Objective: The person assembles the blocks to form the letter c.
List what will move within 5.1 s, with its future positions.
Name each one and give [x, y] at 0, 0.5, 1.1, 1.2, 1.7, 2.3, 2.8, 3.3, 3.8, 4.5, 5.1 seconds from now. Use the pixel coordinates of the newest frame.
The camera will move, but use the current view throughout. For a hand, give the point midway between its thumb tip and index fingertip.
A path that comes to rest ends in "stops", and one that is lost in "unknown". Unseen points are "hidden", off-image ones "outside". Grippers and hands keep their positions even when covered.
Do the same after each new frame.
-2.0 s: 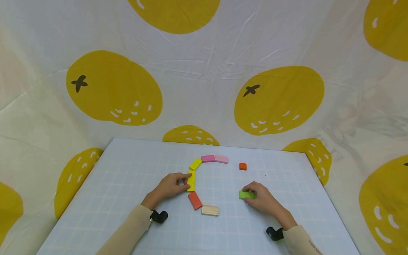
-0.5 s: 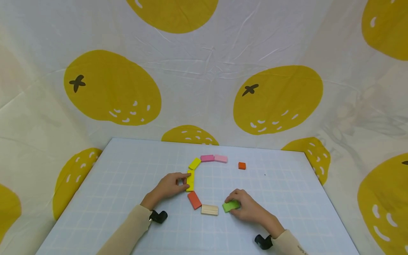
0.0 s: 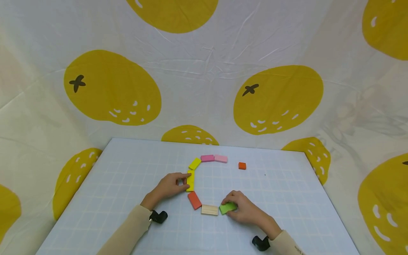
right hand: [224, 213] [223, 212] [222, 213] [222, 213] [222, 213] [222, 213] [222, 214] [227, 199] [235, 176] [241, 165] [239, 165]

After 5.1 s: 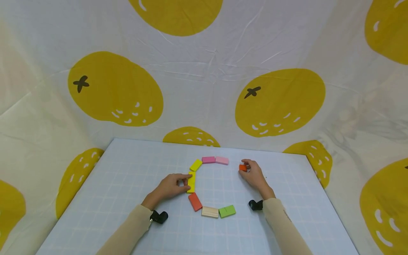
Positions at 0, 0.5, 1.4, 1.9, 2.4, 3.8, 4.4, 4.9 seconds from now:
small orange square block: [243, 168] [239, 169] [237, 169] [235, 170] [234, 172] [237, 191] [238, 199] [239, 205]
right hand: [241, 167] [236, 166] [236, 170] [235, 172] [233, 174] [236, 193] [238, 200] [239, 206]

